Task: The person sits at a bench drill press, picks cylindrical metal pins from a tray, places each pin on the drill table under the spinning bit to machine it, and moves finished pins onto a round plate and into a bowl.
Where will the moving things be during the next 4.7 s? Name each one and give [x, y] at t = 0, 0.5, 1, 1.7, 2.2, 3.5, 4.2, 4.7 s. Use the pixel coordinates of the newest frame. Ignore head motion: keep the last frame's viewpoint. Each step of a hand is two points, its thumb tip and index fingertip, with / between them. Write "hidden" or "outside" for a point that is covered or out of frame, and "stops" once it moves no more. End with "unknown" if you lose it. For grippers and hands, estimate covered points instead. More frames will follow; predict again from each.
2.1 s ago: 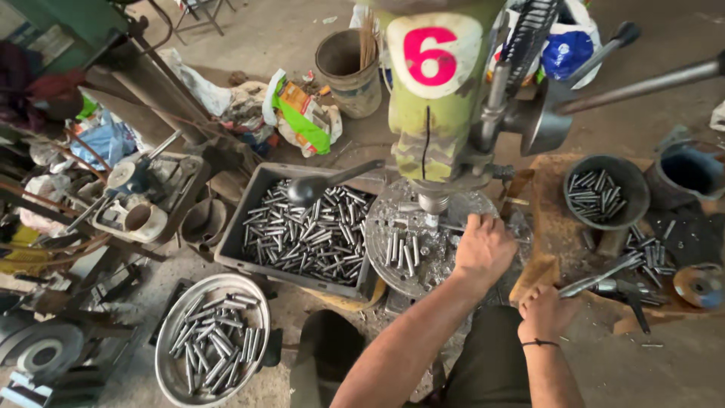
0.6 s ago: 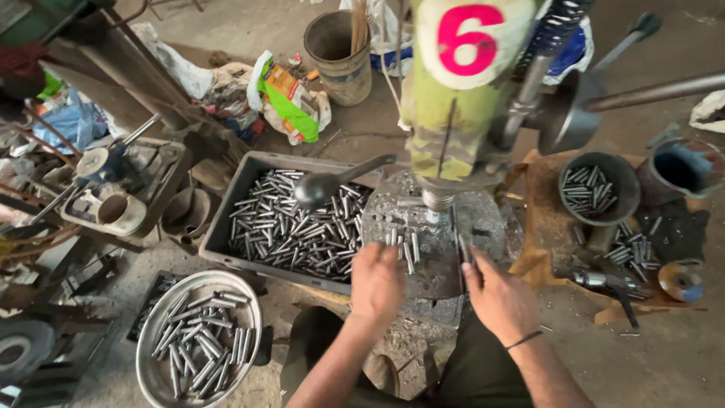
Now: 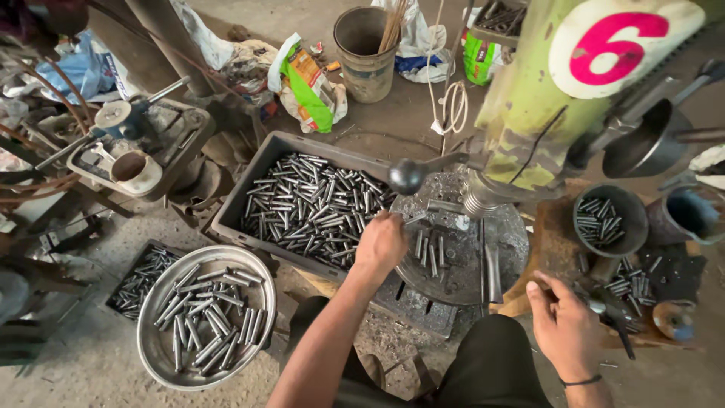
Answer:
left hand: [401, 232]/[400, 225] [417, 229]/[431, 209] [454, 253]/[436, 214] [451, 252]/[444, 228] [453, 255]/[448, 228] [334, 229]/[336, 188] [330, 235]/[343, 195] [333, 230]/[343, 196]
right hand: [531, 287]/[539, 275] [535, 290]/[544, 280] [585, 314]/[588, 303] [665, 198]/[689, 163] [647, 228]/[648, 239] [637, 243]/[649, 207] [634, 244]/[652, 206] [633, 245]/[648, 217]

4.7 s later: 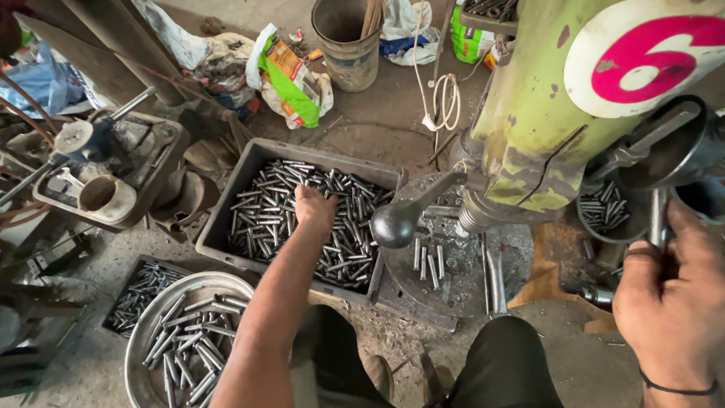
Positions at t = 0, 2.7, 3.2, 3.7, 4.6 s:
left hand: [325, 233]/[333, 196] [297, 246]/[285, 194] [291, 256]/[290, 200] [282, 237]/[284, 206] [284, 210]/[287, 201]
right hand: [643, 243]/[658, 211] [631, 243]/[623, 238] [633, 256]/[629, 251] [634, 247]/[628, 231] [628, 230]/[641, 203]

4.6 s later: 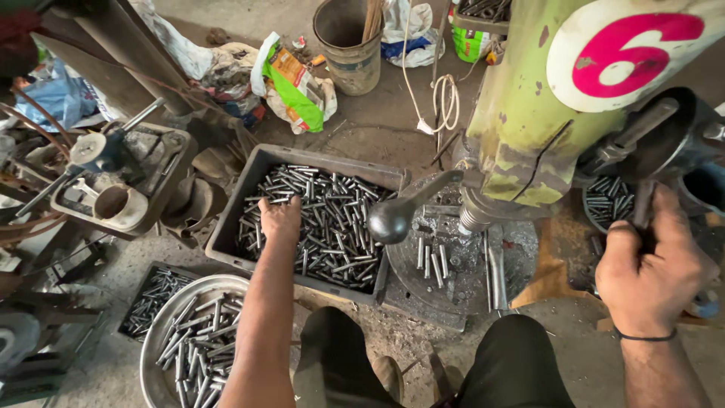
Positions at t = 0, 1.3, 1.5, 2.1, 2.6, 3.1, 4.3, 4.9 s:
tapered steel bar tool: [496, 275] [496, 275] [496, 275] [493, 257] [548, 294] [583, 308] [622, 302] [587, 285]
long thin steel rod: [487, 270] [487, 270] [487, 270] [487, 270] [482, 252] [500, 246] [498, 246] [490, 235]
handful of steel pins: [279, 204] [225, 281] [209, 309] hidden hidden hidden hidden hidden
left hand: [291, 214]/[293, 205] [233, 292]/[233, 277] [225, 342]/[236, 302] [443, 313]/[450, 298] [486, 309]/[493, 293] [479, 312]/[487, 289] [546, 299]/[566, 284] [563, 266]/[548, 253]
right hand: [631, 224]/[643, 196] [616, 253]/[616, 261] [614, 289]/[619, 288] [482, 290]/[502, 273] [554, 327]/[541, 322] [577, 345]/[562, 332] [589, 329]/[588, 328] [565, 305]/[567, 297]

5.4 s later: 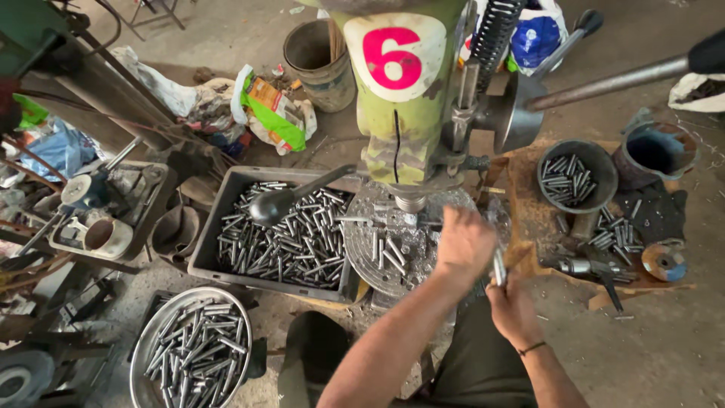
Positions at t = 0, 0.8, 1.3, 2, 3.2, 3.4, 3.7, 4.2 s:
tapered steel bar tool: [498, 266] [468, 238] [449, 254] stops
long thin steel rod: [431, 223] [434, 232] [431, 252] stops
cylindrical steel pin: [375, 246] [375, 246] [358, 235] hidden hidden hidden hidden hidden
left hand: [483, 239]/[482, 234] [442, 286]/[453, 265] [362, 246]/[356, 245] [376, 226]/[382, 208] [358, 205]/[360, 203] [351, 212]/[356, 203] [359, 214]/[367, 205] [365, 214]/[371, 206]
right hand: [498, 276]/[500, 274] [483, 265]/[488, 242] [487, 261]/[494, 249] [500, 264]/[506, 251] [531, 253]/[532, 252] [562, 264]/[563, 265] [565, 272]/[566, 269] [556, 264]/[558, 260]

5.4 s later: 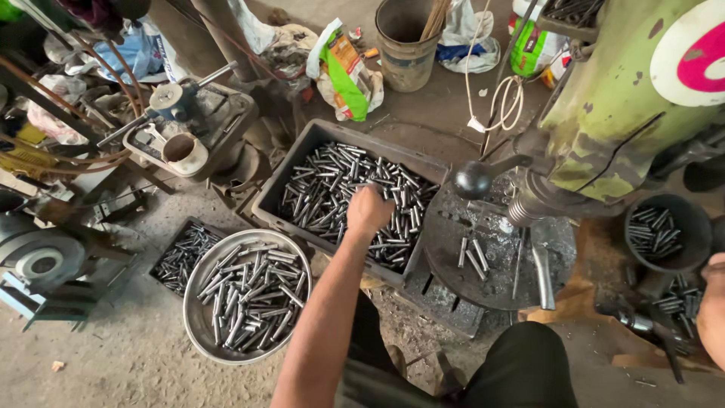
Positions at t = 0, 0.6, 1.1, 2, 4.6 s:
left hand: [389, 198]/[383, 191] [396, 214]/[420, 196] [416, 217]/[421, 217] [412, 221]/[405, 224] [395, 250]/[402, 225]
right hand: [708, 275]/[703, 275] [718, 273]/outside [709, 265]/outside [705, 264]/outside [682, 283]/[679, 269]

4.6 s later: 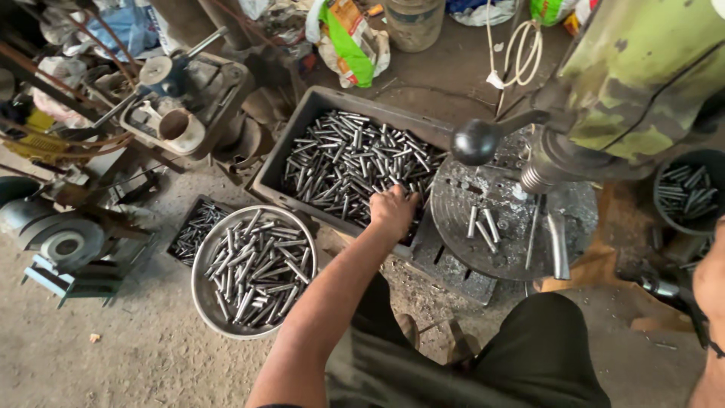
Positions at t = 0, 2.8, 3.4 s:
left hand: [404, 219]/[411, 194] [361, 182]/[365, 165] [357, 185]/[376, 168]
right hand: [714, 245]/[712, 230] [700, 234]/[692, 229] [722, 228]/outside

